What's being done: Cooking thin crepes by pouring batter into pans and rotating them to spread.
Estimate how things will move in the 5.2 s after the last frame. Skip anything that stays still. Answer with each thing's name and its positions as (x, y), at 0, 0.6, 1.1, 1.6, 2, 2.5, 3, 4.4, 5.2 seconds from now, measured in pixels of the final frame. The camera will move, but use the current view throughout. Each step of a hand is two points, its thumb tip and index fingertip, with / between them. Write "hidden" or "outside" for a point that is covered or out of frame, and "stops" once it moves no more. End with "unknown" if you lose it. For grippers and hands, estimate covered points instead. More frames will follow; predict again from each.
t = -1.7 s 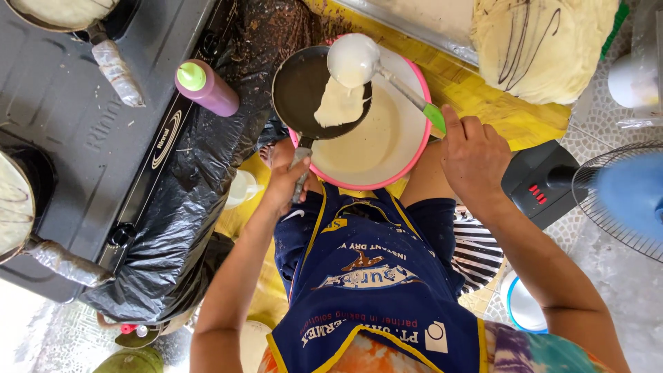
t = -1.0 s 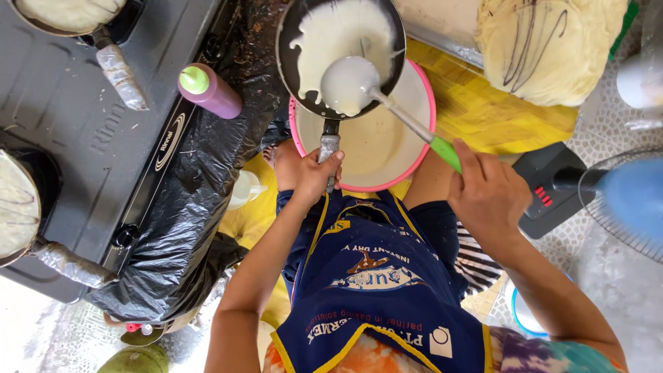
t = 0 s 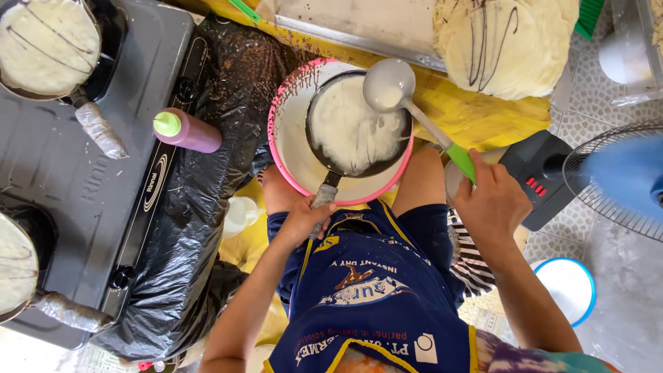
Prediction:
small black frying pan with wrapped handle: (358, 123) (336, 131) (340, 133) (343, 123) (125, 148) (5, 249) outside stops
small black frying pan with wrapped handle: (15, 265) (15, 265) (15, 265) (15, 265) outside (249, 116) (518, 21) outside outside
ladle with green handle: (423, 120) (404, 157) (376, 173) stops
thin crepe with chocolate lines: (13, 264) (13, 264) (13, 264) (13, 264) outside (248, 117) (509, 24) (476, 41) (494, 31)
left hand: (337, 206)/(331, 209) (296, 199)/(283, 202) (296, 198)/(295, 199) (302, 203)/(302, 206) (183, 265)/(193, 266) (65, 291)/(82, 290) (141, 299)/(184, 280) (444, 50)/(427, 42) (475, 33)/(469, 22)
right hand: (468, 177)/(471, 152) (427, 182)/(434, 172) (394, 191)/(403, 182) (77, 305)/(106, 301) outside (333, 182)/(309, 180) (495, 142)/(516, 119) (506, 18)/(513, 6) (511, 30)/(514, 27)

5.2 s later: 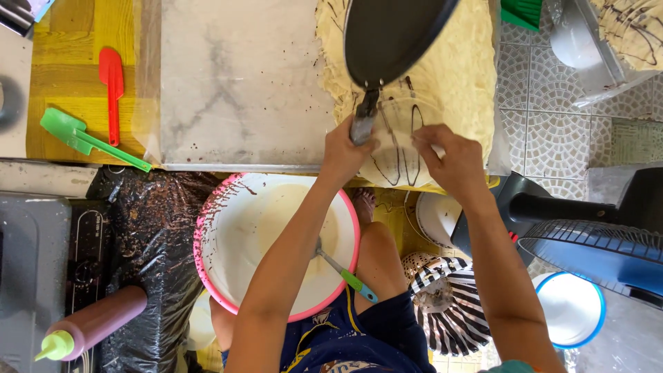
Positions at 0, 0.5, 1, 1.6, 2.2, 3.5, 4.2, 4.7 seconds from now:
small black frying pan with wrapped handle: (399, 31) outside (184, 23) outside (193, 326) outside (173, 312) (202, 293)
ladle with green handle: (336, 266) (336, 266) (336, 266) (336, 266) (336, 266) (336, 266) (313, 273) (338, 257)
purple squeeze bottle with green cap: (98, 322) (98, 322) (98, 322) (98, 322) (239, 352) (71, 372) outside outside
thin crepe with chocolate lines: (400, 140) (376, 76) (370, 51) stops
left hand: (381, 144)/(372, 131) (348, 36)/(333, 13) (307, 130)/(297, 117) outside outside outside outside outside
right hand: (416, 142)/(418, 138) (404, 21)/(402, 10) (396, 72)/(399, 50) (146, 343)/(123, 279) outside/(232, 314) outside/(73, 344) (339, 268)/(353, 270) (379, 264)/(378, 254)

